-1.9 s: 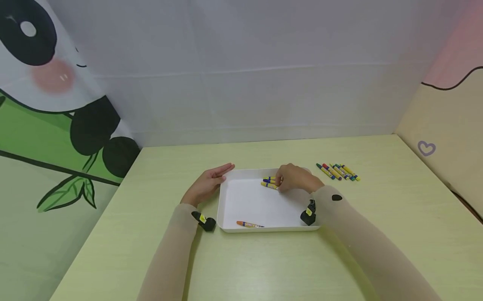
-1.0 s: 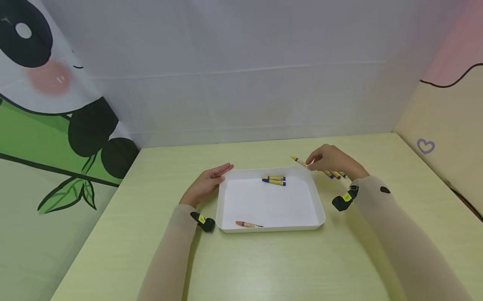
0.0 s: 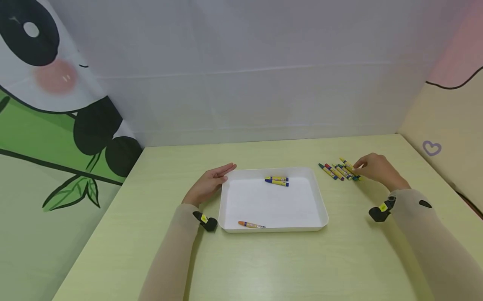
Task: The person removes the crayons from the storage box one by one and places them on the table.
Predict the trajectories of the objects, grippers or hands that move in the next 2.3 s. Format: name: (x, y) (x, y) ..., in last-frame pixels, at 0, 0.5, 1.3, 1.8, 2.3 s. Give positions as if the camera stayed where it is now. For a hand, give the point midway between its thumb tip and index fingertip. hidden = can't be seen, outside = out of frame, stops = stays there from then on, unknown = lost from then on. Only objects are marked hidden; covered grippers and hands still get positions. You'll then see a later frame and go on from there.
golden yellow crayon: (348, 166) (355, 169) (356, 171) stops
right hand: (345, 170) (353, 175) (354, 174) (343, 165) (314, 158)

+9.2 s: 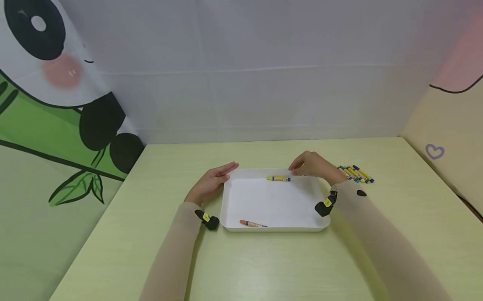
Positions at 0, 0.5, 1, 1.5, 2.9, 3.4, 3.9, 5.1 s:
lemon yellow crayon: (278, 178) (278, 178) (280, 180) (279, 180) (325, 166) (326, 175) (326, 176) hidden
right hand: (285, 171) (279, 178) (280, 184) (280, 183) (322, 171) (324, 181) (322, 175) (268, 188)

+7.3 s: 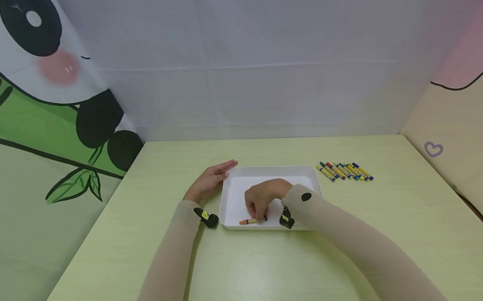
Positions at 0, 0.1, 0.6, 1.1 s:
orange crayon: (253, 221) (253, 219) (261, 198) (289, 172)
right hand: (252, 218) (252, 217) (260, 199) (287, 175)

